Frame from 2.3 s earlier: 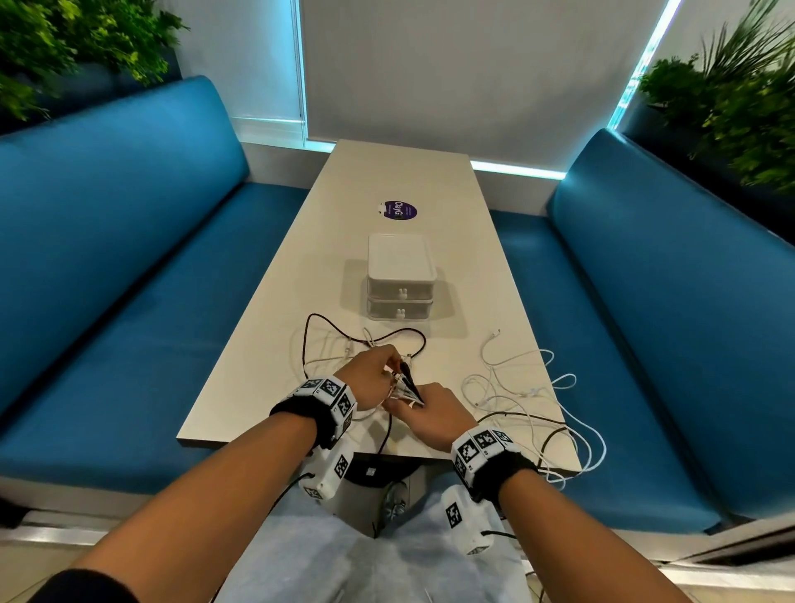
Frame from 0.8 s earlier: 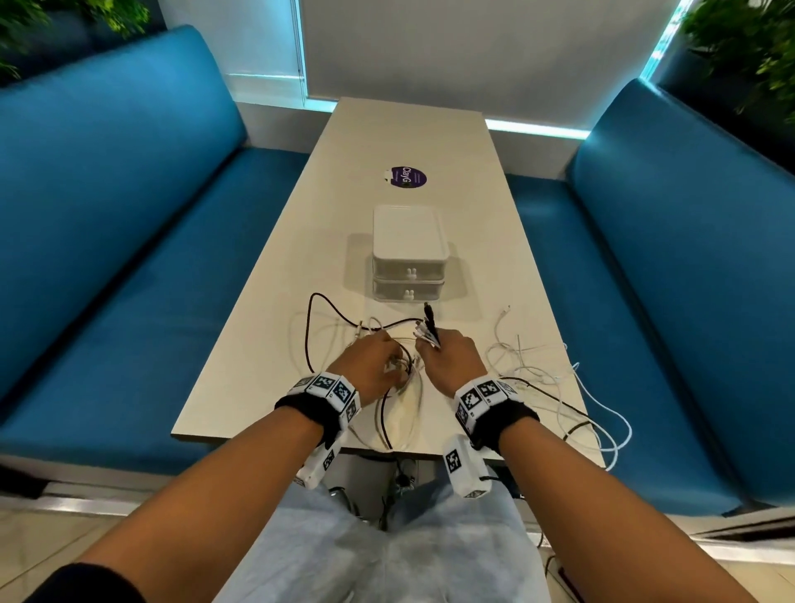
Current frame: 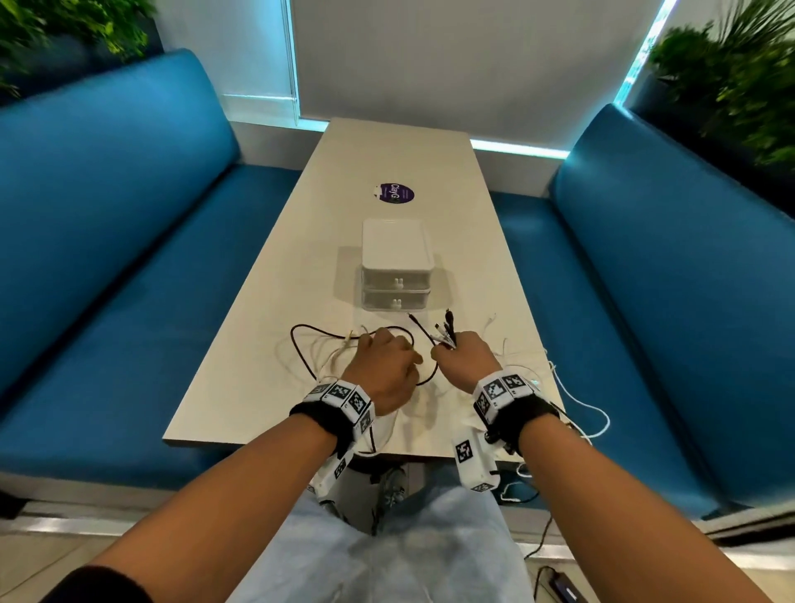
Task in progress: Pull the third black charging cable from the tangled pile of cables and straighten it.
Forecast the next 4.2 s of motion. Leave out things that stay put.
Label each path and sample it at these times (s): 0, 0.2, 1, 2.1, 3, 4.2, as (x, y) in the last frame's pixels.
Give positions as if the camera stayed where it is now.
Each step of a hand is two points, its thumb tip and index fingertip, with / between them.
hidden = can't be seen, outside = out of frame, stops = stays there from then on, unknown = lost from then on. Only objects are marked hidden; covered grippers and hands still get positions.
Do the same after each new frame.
black charging cable: (348, 337) (359, 336) (388, 330) (369, 342) (432, 389) (411, 381)
bunch of black and white cables: (447, 333) (455, 335) (502, 352) (432, 367) (463, 344) (417, 370)
left hand: (414, 367)/(419, 361) (431, 381)/(435, 381) (394, 388)/(399, 398) (414, 396)/(413, 407) (394, 393)/(397, 401) (406, 383)/(405, 383)
right hand: (439, 352)/(443, 362) (442, 352)/(444, 362) (497, 360)/(503, 376) (431, 383)/(432, 394) (471, 364)/(472, 365) (419, 384)/(427, 387)

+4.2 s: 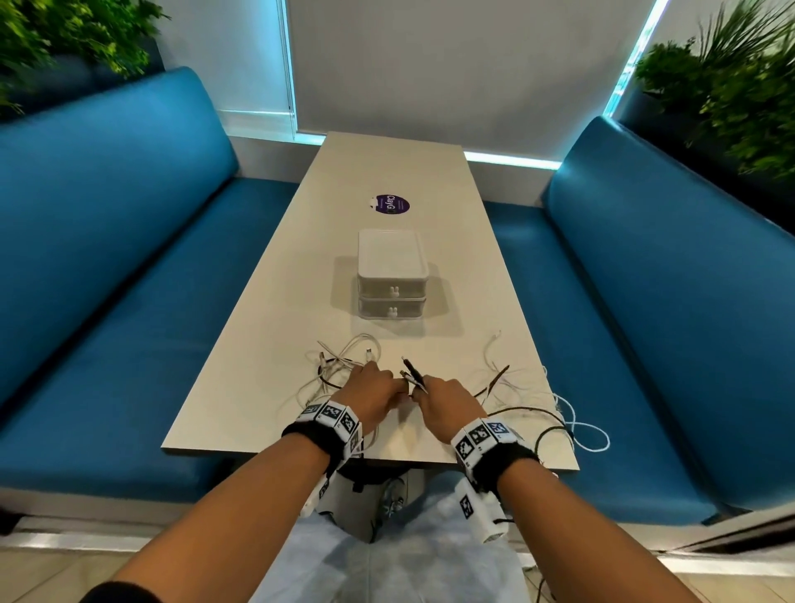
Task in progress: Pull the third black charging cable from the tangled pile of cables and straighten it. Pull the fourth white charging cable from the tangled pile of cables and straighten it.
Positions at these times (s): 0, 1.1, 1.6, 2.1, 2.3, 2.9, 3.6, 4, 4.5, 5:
black charging cable: (407, 388) (420, 389) (431, 378) (420, 382) (422, 382) (427, 371) (431, 378) (433, 382) (437, 384) (442, 380)
white charging cable: (354, 351) (354, 351) (354, 351) (354, 351) (354, 351) (396, 366) (412, 362) (418, 377) (422, 393) (414, 408)
bunch of black and white cables: (414, 377) (452, 378) (465, 359) (440, 371) (448, 369) (463, 356) (460, 371) (457, 370) (458, 370) (477, 370)
left hand: (403, 389)/(401, 389) (391, 384)/(392, 390) (394, 379)/(397, 388) (403, 382)/(408, 385) (403, 384)/(407, 381) (387, 387)/(409, 349) (403, 390)/(402, 359) (397, 371)/(420, 334) (420, 392)/(433, 377) (378, 361)/(399, 340)
right hand: (416, 391)/(424, 394) (455, 388)/(462, 393) (471, 369)/(477, 376) (434, 381)/(436, 388) (444, 381)/(447, 393) (458, 366)/(462, 370) (455, 383)/(456, 386) (451, 381)/(451, 385) (453, 381)/(451, 380) (475, 379)/(476, 384)

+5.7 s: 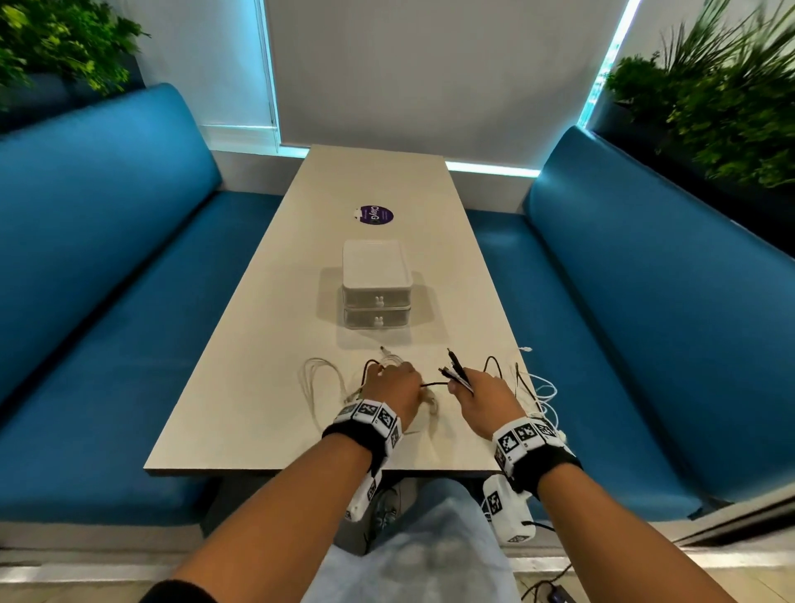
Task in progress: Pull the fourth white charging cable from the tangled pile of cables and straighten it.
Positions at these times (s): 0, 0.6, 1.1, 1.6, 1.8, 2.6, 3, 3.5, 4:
black charging cable: (435, 383) (436, 385) (415, 388) (418, 384) (416, 383) (413, 383) (420, 393) (428, 396) (440, 375)
white charging cable: (425, 400) (407, 401) (407, 401) (407, 401) (407, 401) (407, 401) (404, 403) (394, 396) (394, 396)
bunch of black and white cables: (458, 373) (466, 361) (436, 374) (458, 374) (439, 370) (444, 366) (446, 378) (450, 376) (465, 362)
left hand: (416, 387)/(416, 385) (396, 392)/(400, 388) (391, 390)/(394, 382) (370, 384)/(382, 380) (392, 383)/(393, 383) (372, 394)/(401, 360) (386, 379)/(389, 370) (373, 375)/(378, 377) (416, 406)/(411, 361)
right hand: (453, 382)/(451, 383) (465, 374)/(470, 378) (433, 387)/(433, 385) (451, 387)/(446, 389) (430, 380)/(431, 376) (435, 377)/(435, 379) (439, 392)/(447, 391) (448, 390)/(456, 389) (461, 373)/(460, 369)

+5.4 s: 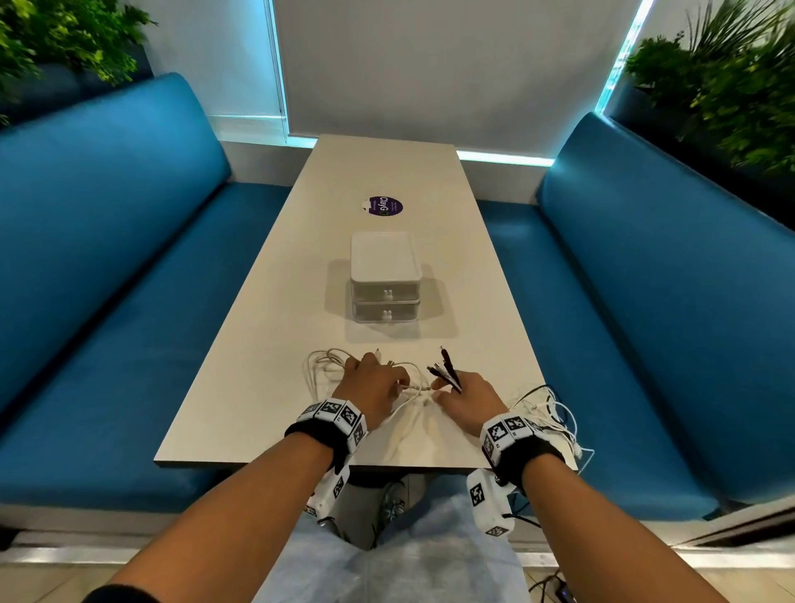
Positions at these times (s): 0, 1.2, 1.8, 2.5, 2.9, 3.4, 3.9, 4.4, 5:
white charging cable: (416, 392) (433, 373) (429, 390) (420, 396) (426, 403) (431, 387) (419, 400) (432, 398) (429, 403)
bunch of black and white cables: (447, 372) (464, 355) (449, 358) (435, 351) (451, 372) (460, 353) (431, 388) (447, 367) (465, 385)
left hand: (393, 384)/(405, 385) (414, 372)/(415, 374) (416, 393)/(412, 399) (420, 404)/(417, 405) (390, 404)/(385, 403) (396, 405)/(394, 404) (407, 402)/(403, 401) (405, 403)/(408, 400) (387, 394)/(398, 395)
right hand: (436, 392)/(433, 391) (446, 364)/(449, 377) (446, 371)/(443, 379) (425, 366)/(418, 372) (461, 384)/(467, 391) (455, 368)/(451, 375) (429, 403)/(429, 404) (443, 374)/(444, 373) (475, 392)/(482, 394)

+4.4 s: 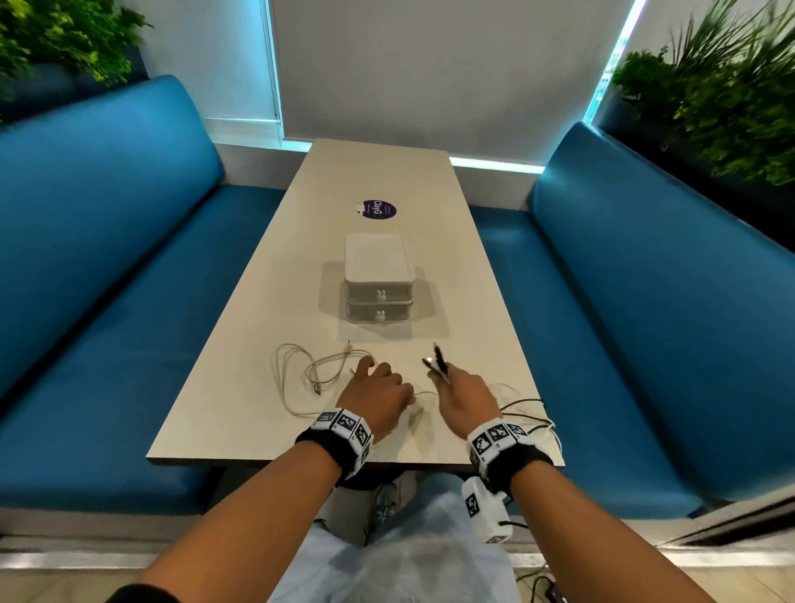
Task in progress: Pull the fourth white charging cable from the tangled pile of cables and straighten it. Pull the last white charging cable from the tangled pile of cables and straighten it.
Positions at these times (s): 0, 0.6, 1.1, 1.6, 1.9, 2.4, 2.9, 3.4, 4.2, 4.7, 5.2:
white charging cable: (424, 393) (422, 397) (425, 398) (429, 406) (424, 401) (432, 387) (436, 395) (446, 376) (437, 355) hidden hidden
white charging cable: (311, 373) (311, 373) (311, 373) (311, 373) (311, 373) (311, 373) (311, 373) (311, 373) (269, 359) (284, 378) (301, 370)
bunch of black and white cables: (439, 366) (456, 383) (464, 350) (443, 373) (441, 377) (462, 369) (453, 374) (467, 355) (422, 376) (425, 357) (436, 355)
left hand: (397, 401)/(401, 398) (380, 392)/(391, 393) (380, 389)/(379, 392) (415, 387)/(415, 399) (420, 388)/(414, 389) (408, 387)/(399, 393) (418, 387)/(415, 390) (416, 383)/(418, 383) (346, 365)/(339, 361) (401, 377)/(391, 374) (400, 385)/(385, 399)
right hand: (435, 372)/(436, 372) (466, 390)/(472, 392) (466, 363)/(471, 362) (432, 384)/(432, 388) (434, 389)/(434, 392) (462, 378)/(465, 376) (465, 389)/(466, 392) (465, 367)/(462, 380) (419, 387)/(413, 397) (412, 365)/(406, 375) (419, 361)/(418, 376)

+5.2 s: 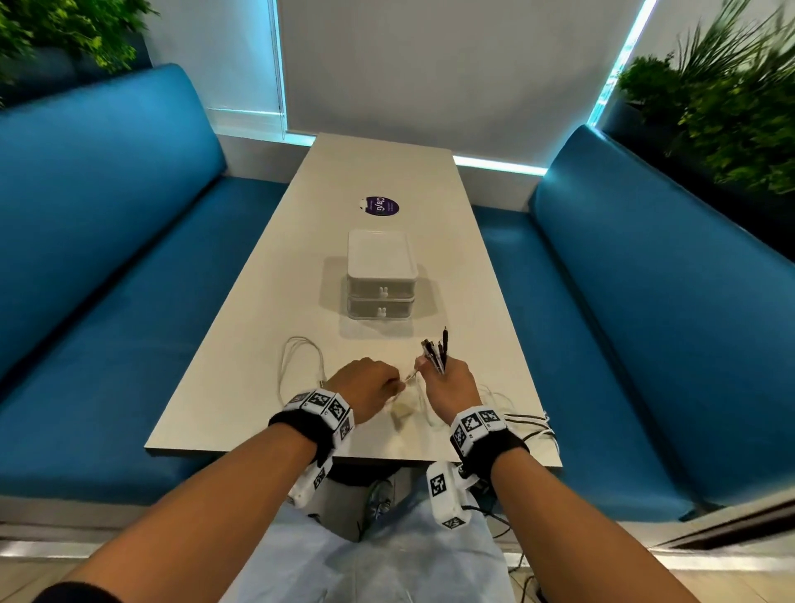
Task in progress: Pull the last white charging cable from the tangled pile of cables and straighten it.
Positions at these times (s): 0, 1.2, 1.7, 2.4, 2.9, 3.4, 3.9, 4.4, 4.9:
white charging cable: (311, 363) (388, 395) (405, 378) (396, 378) (405, 380) (400, 377) (405, 377) (410, 383) (413, 386)
bunch of black and white cables: (437, 353) (410, 372) (415, 359) (447, 365) (417, 370) (447, 373) (412, 368) (471, 373) (440, 355)
left hand: (400, 382)/(385, 396) (393, 392)/(379, 395) (406, 374)/(399, 380) (365, 371)/(351, 383) (404, 377)/(397, 383) (374, 369)/(365, 380) (405, 377)/(398, 381) (364, 376)/(357, 382) (386, 385)/(378, 393)
right hand: (420, 359)/(419, 374) (409, 386)/(412, 394) (410, 365)/(407, 379) (448, 376)/(455, 379) (409, 377)/(412, 383) (459, 381)/(459, 379) (411, 379)/(409, 382) (480, 384)/(481, 388) (440, 366)/(441, 365)

